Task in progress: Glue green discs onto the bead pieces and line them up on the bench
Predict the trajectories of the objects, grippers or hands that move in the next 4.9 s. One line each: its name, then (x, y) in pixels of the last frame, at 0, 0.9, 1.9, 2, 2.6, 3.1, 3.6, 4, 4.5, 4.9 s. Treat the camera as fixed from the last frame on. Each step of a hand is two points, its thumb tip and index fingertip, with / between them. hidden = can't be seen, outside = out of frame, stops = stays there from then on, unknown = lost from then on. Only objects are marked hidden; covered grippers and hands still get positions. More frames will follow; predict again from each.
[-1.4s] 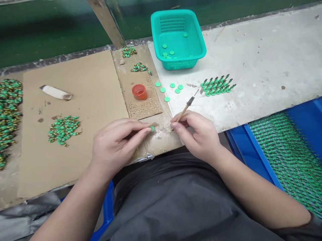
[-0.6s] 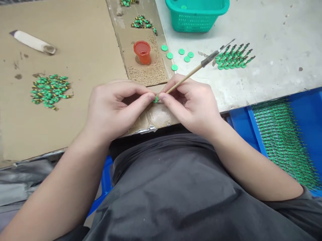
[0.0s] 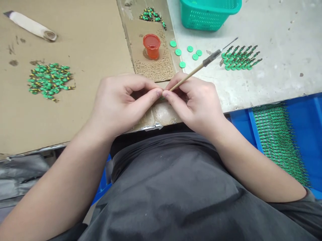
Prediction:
wooden glue stick with needle tip: (195, 70) (196, 72) (201, 62) (211, 56) (201, 62) (189, 62) (177, 58) (203, 62) (208, 68) (194, 73)
left hand: (159, 88)/(159, 94) (157, 88)/(159, 94) (157, 89)/(161, 96) (157, 89)/(161, 96) (158, 96)/(157, 98) (159, 96)/(155, 100) (154, 96)/(156, 99) (153, 96)/(159, 95) (157, 96)/(162, 97) (157, 96)/(155, 99)
right hand: (160, 92)/(162, 101) (158, 86)/(170, 103) (161, 84)/(171, 99) (169, 84)/(176, 96) (167, 87)/(171, 99) (156, 90)/(165, 99) (156, 87)/(165, 97) (166, 84)/(174, 98) (168, 90)/(176, 104) (162, 91)/(167, 101)

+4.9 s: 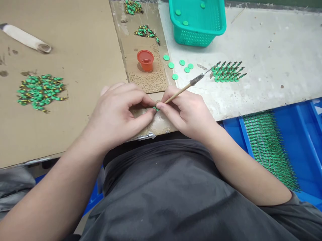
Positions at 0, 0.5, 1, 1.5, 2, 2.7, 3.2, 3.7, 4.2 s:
wooden glue stick with needle tip: (185, 88) (181, 80) (172, 75) (212, 85) (205, 91) (231, 116) (255, 123) (255, 123) (259, 96)
bead piece with green disc base: (156, 108) (156, 109) (156, 110) (142, 102) (109, 84) (189, 87) (236, 79) (237, 80) (234, 84)
right hand: (156, 104)/(160, 113) (154, 101)/(157, 111) (152, 100)/(162, 110) (178, 97)/(184, 107) (177, 98)/(179, 112) (207, 119)/(204, 126) (240, 120)/(236, 127) (241, 119)/(239, 126) (256, 119)/(254, 126)

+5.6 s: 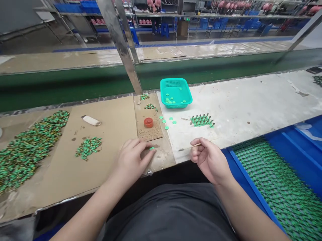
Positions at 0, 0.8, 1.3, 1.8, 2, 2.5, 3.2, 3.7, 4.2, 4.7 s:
wooden glue stick with needle tip: (191, 147) (164, 119) (166, 123) (152, 176) (121, 186) outside outside outside outside outside
knife with white wrapped handle: (91, 120) (91, 120) (91, 120) (91, 120) (91, 120) (85, 122) (122, 212) (125, 202) (117, 210) (121, 212)
left hand: (152, 149)/(151, 149) (146, 166)/(152, 155) (144, 175)/(148, 166) (141, 156)/(154, 159) (107, 168)/(126, 174) outside/(77, 226) (83, 230)/outside (83, 236)/outside (79, 237)/outside (80, 238)/outside
right hand: (198, 137)/(192, 143) (157, 117)/(164, 122) (156, 122)/(162, 130) (151, 168)/(134, 158) (157, 150)/(145, 144) (60, 131)/(72, 121) (103, 223)/(113, 223) (107, 215)/(119, 220) (104, 219)/(117, 224) (110, 218)/(106, 218)

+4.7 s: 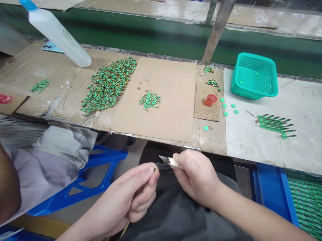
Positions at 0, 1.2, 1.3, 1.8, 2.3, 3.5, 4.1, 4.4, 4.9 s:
wooden glue stick with needle tip: (140, 199) (139, 204) (141, 200) (142, 199) (144, 195) (150, 181) stops
knife with white wrapped handle: (174, 163) (176, 166) (172, 172) (172, 169) (173, 170) (172, 171) (172, 172) (173, 172) (178, 165)
left hand: (156, 166)/(150, 187) (157, 166)/(153, 189) (157, 166)/(154, 185) (158, 169)/(153, 185) (156, 167)/(149, 185) (158, 174)/(148, 188) (160, 174)/(149, 187) (159, 175)/(148, 188) (164, 174)/(150, 188)
right hand: (174, 163)/(169, 161) (173, 170)/(171, 168) (169, 176)/(168, 174) (167, 175)/(168, 173) (169, 172)/(171, 172) (168, 172)/(171, 174) (167, 175)/(171, 177) (169, 175)/(173, 178) (172, 167)/(174, 171)

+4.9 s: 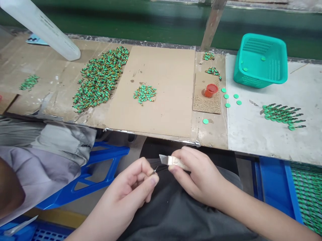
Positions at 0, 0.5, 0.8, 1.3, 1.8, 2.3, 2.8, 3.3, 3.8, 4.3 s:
wooden glue stick with needle tip: (147, 178) (146, 177) (146, 178) (144, 179) (143, 178) (144, 177) (144, 180) (145, 184) (155, 169) (189, 165)
knife with white wrapped handle: (175, 161) (171, 169) (173, 164) (168, 172) (167, 173) (173, 166) (176, 163) (176, 160) (206, 140) (232, 149)
left hand: (159, 172)/(147, 186) (161, 170)/(147, 184) (165, 171)/(148, 184) (157, 173)/(144, 183) (154, 172)/(144, 182) (156, 170)/(145, 182) (158, 174)/(148, 184) (162, 173)/(152, 186) (173, 146)/(171, 156) (213, 146)/(205, 156)
right hand: (169, 165)/(171, 168) (166, 173)/(170, 175) (168, 168)/(170, 172) (163, 175)/(167, 176) (163, 174)/(167, 176) (169, 167)/(170, 170) (169, 166)/(171, 169) (172, 160)/(171, 168) (201, 140)/(202, 146) (225, 148)/(222, 150)

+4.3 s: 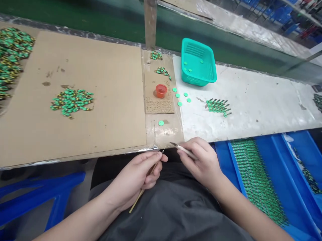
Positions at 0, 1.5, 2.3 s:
wooden glue stick with needle tip: (146, 181) (124, 183) (241, 144)
knife with white wrapped handle: (184, 151) (149, 62) (75, 6)
left hand: (168, 152)/(166, 162) (134, 172)/(140, 175) (159, 144)/(160, 140)
right hand: (181, 149)/(179, 152) (142, 65)/(147, 72) (196, 130)/(187, 128)

